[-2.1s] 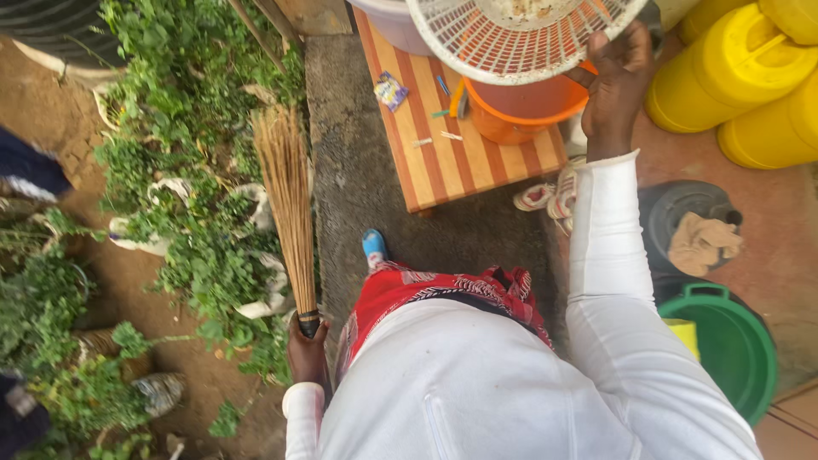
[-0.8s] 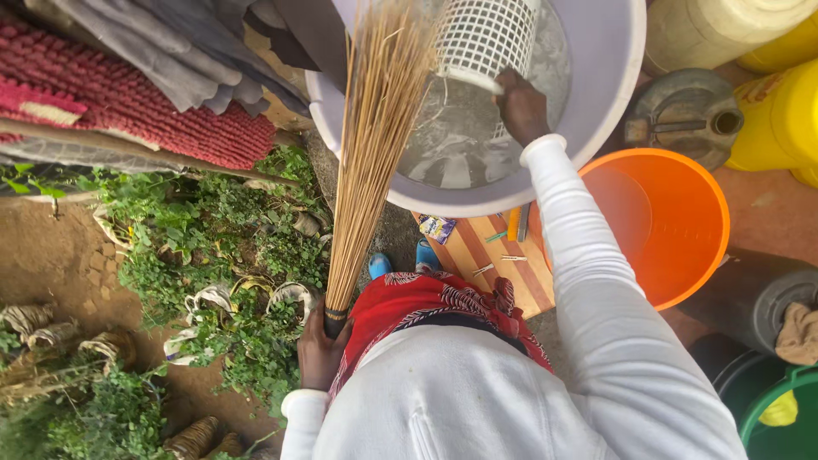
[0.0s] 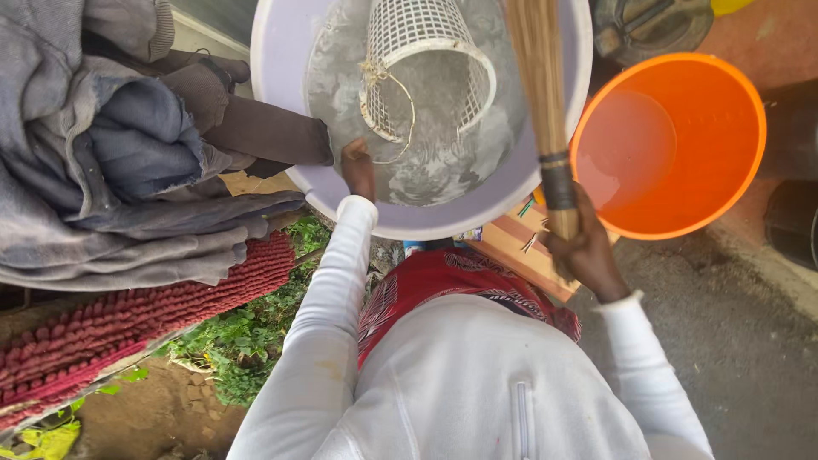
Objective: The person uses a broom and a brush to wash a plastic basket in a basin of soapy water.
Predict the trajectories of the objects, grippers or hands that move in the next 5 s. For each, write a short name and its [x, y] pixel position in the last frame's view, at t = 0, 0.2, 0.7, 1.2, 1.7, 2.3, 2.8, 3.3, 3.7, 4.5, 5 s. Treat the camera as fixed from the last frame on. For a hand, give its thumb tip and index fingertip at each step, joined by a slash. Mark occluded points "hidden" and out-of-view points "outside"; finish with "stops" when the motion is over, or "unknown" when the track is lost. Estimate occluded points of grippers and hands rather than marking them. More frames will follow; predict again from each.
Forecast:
white plastic mesh basket: [424, 61] [424, 61] [425, 52] [422, 46] [420, 38] [424, 48] [433, 56] [435, 41] [434, 39] [439, 51] [430, 53]
straw hand broom with black binding: [546, 109] [592, 164] [497, 212] [458, 76] [464, 71] [486, 85] [471, 90] [474, 113] [429, 103] [425, 144] [447, 140]
left hand: [378, 147]/[367, 132] [349, 139]/[339, 129] [374, 86]/[365, 67] [362, 57]/[360, 53] [363, 61]/[357, 50] [375, 65]/[369, 50] [379, 65]/[376, 49] [374, 60]/[366, 43] [375, 61]/[373, 43] [380, 79]/[379, 61] [374, 85]/[374, 81]
right hand: [540, 240]/[567, 186] [582, 306]/[615, 250] [549, 350]/[563, 294] [508, 157]/[497, 116] [502, 146]/[504, 102] [512, 163]/[517, 125] [503, 170]/[500, 132] [482, 201]/[503, 163] [461, 188]/[458, 134] [442, 216]/[452, 173] [459, 223]/[468, 178]

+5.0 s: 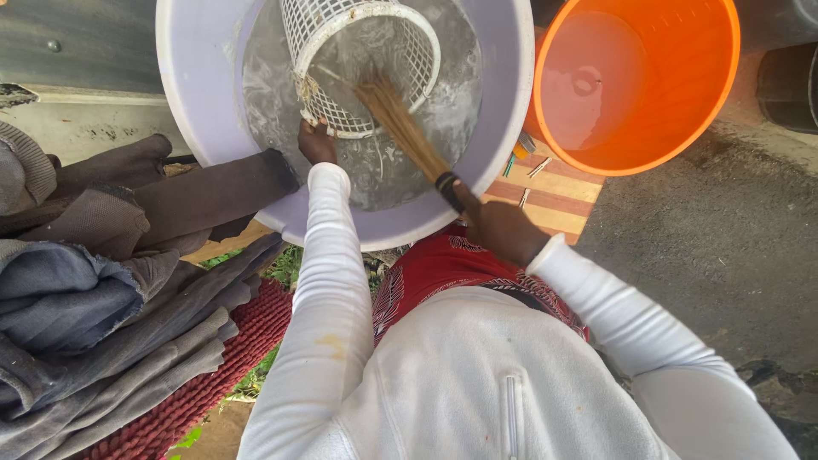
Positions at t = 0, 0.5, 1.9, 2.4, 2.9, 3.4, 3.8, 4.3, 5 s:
white plastic mesh basket: [362, 59] [367, 53] [327, 78] [330, 78] [363, 44] [357, 38] [346, 46] [338, 48] [327, 96]
straw hand broom with black binding: [422, 153] [436, 134] [408, 207] [425, 179] [442, 152] [443, 130] [431, 112] [418, 118] [383, 174]
left hand: [324, 118]/[322, 114] [353, 70]/[336, 30] [279, 94]/[262, 73] [283, 89]/[265, 64] [341, 25]/[342, 8] [361, 9]/[365, 7] [367, 17]/[369, 12] [372, 28]/[375, 14] [264, 86]/[248, 61]
right hand: [473, 233]/[461, 182] [476, 218]/[486, 167] [463, 270]/[443, 216] [501, 241]/[482, 197] [506, 226]/[498, 174] [512, 211]/[491, 162] [488, 177]/[467, 135] [453, 194]/[454, 142] [444, 231]/[423, 179]

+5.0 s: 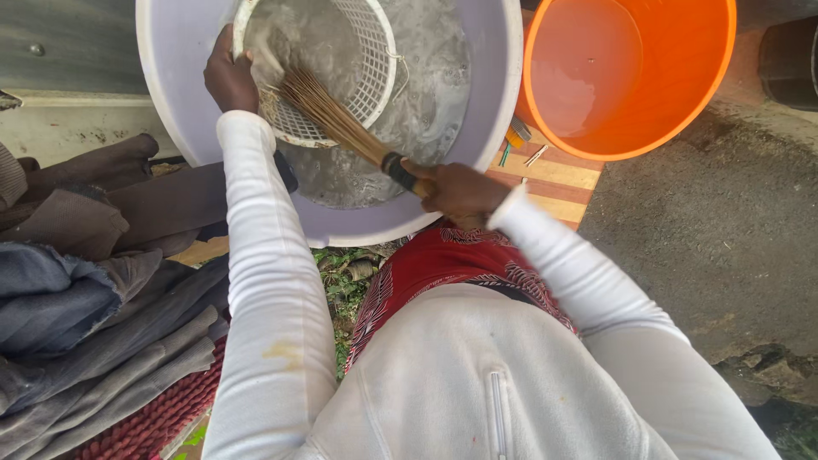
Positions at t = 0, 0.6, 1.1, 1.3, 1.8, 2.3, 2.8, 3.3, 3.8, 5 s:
white plastic mesh basket: [316, 64] [328, 61] [316, 59] [312, 63] [323, 56] [328, 53] [326, 59] [348, 49] [330, 56] [329, 51]
straw hand broom with black binding: [368, 146] [394, 109] [387, 76] [361, 69] [354, 47] [369, 45] [378, 72] [444, 93] [412, 84] [382, 89]
left hand: [250, 52]/[232, 23] [282, 105]/[252, 90] [289, 123]/[258, 104] [287, 122]/[258, 104] [292, 120]/[258, 96] [290, 105]/[253, 79] [292, 112]/[259, 82] [298, 105]/[266, 76] [310, 116]/[278, 102] [318, 108]/[291, 98]
right hand: [430, 206]/[410, 152] [457, 173]/[464, 98] [403, 91]/[418, 50] [377, 103]/[375, 70] [364, 68]/[376, 33] [380, 70]/[393, 36] [390, 98]/[404, 66] [461, 131]/[481, 103] [428, 118]/[449, 85] [390, 126]/[399, 83]

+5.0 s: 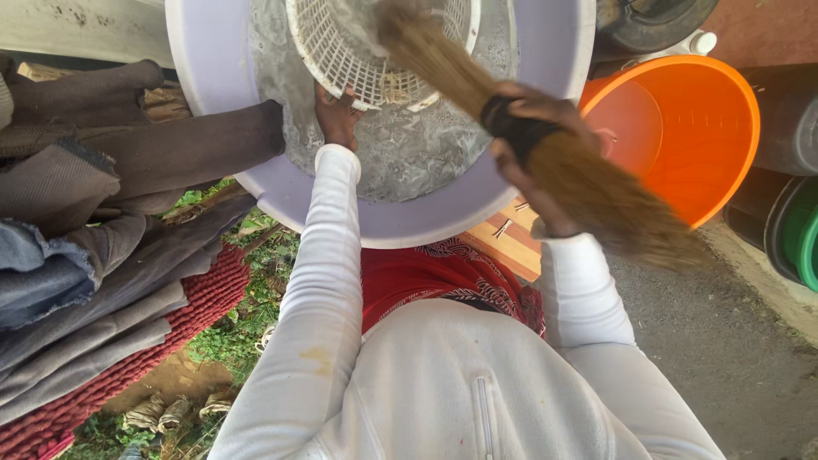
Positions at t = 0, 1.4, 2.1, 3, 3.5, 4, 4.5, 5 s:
white plastic mesh basket: [381, 36] [402, 70] [414, 57] [412, 47] [404, 57] [411, 36] [388, 39] [390, 52]
straw hand broom with black binding: [496, 109] [473, 178] [520, 181] [500, 151] [469, 158] [421, 178] [392, 176] [398, 182]
left hand: [353, 88]/[326, 68] [349, 31]/[369, 5] [363, 107]/[338, 81] [353, 63]/[334, 49] [348, 63]/[339, 57] [339, 58]/[331, 40] [327, 58]/[318, 43] [331, 60]/[322, 45]
right hand: [487, 144]/[518, 110] [473, 213]/[478, 192] [548, 213]/[573, 194] [520, 205]/[535, 149] [493, 229]/[500, 168] [454, 238]/[451, 190] [404, 249]/[416, 192] [422, 237]/[430, 186]

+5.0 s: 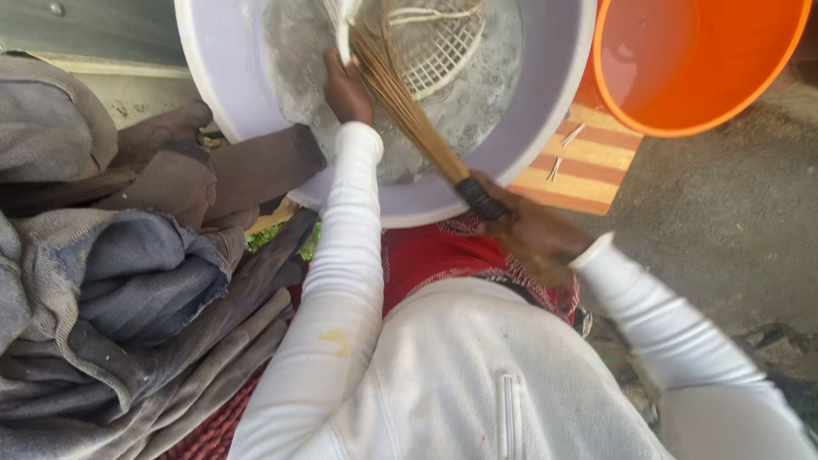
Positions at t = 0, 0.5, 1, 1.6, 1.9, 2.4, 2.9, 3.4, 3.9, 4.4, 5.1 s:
white plastic mesh basket: [406, 33] [427, 35] [442, 31] [420, 24] [397, 24] [410, 19] [403, 23] [385, 3] [379, 16] [376, 16] [384, 17]
straw hand broom with black binding: [447, 164] [458, 161] [479, 152] [461, 151] [457, 120] [434, 113] [491, 119] [467, 145] [477, 147] [493, 138] [446, 172]
left hand: [350, 61]/[339, 48] [374, 46]/[363, 28] [402, 22]/outside [374, 49]/[362, 21] [351, 69]/[318, 61] [354, 62]/[344, 52] outside [364, 26]/outside [370, 28]/outside [385, 27]/outside [400, 34]/outside
right hand: [485, 214]/[482, 159] [483, 229]/[483, 166] [501, 214]/[504, 154] [478, 214]/[484, 153] [482, 196]/[489, 131] [464, 188]/[461, 128] [510, 192]/[519, 131] [482, 204]/[481, 144] [498, 215]/[499, 159] [516, 213]/[524, 156] [463, 224]/[464, 172]

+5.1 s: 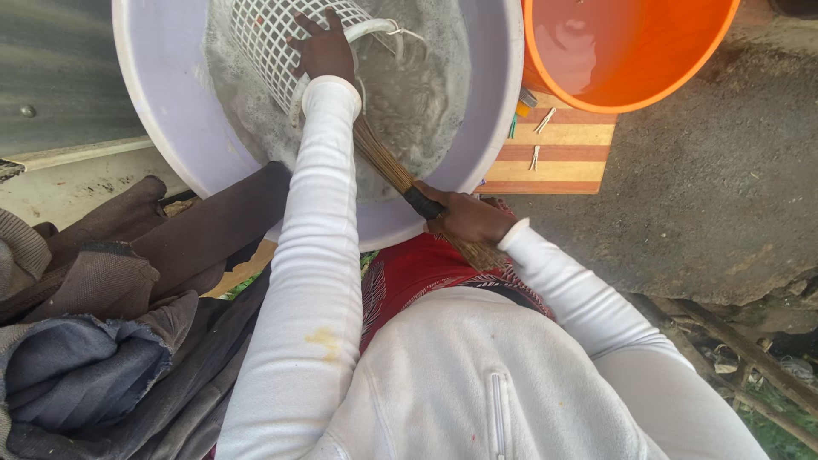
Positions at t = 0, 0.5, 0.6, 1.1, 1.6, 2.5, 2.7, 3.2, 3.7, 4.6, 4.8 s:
white plastic mesh basket: [314, 49] [322, 55] [317, 64] [321, 67] [325, 64] [339, 59] [332, 50] [328, 55] [329, 58] [344, 71] [336, 63]
straw hand broom with black binding: [400, 180] [379, 157] [384, 140] [395, 127] [401, 99] [422, 112] [374, 140] [397, 103] [449, 98] [423, 149] [407, 150]
left hand: [334, 60]/[324, 7] [273, 63]/[254, 18] [261, 84]/[243, 39] [270, 100]/[248, 49] [272, 95]/[246, 42] [288, 101]/[260, 54] [289, 87]/[262, 44] [300, 105]/[265, 60] [299, 81]/[273, 32] [274, 59]/[265, 26] [279, 70]/[259, 31]
right hand: [428, 226]/[419, 175] [413, 206]/[398, 152] [414, 205]/[397, 146] [422, 192]/[407, 133] [415, 162]/[416, 100] [437, 171]/[434, 116] [407, 193]/[395, 140] [435, 153]/[427, 107] [469, 158]/[477, 110] [456, 212]/[442, 162] [448, 210]/[434, 164]

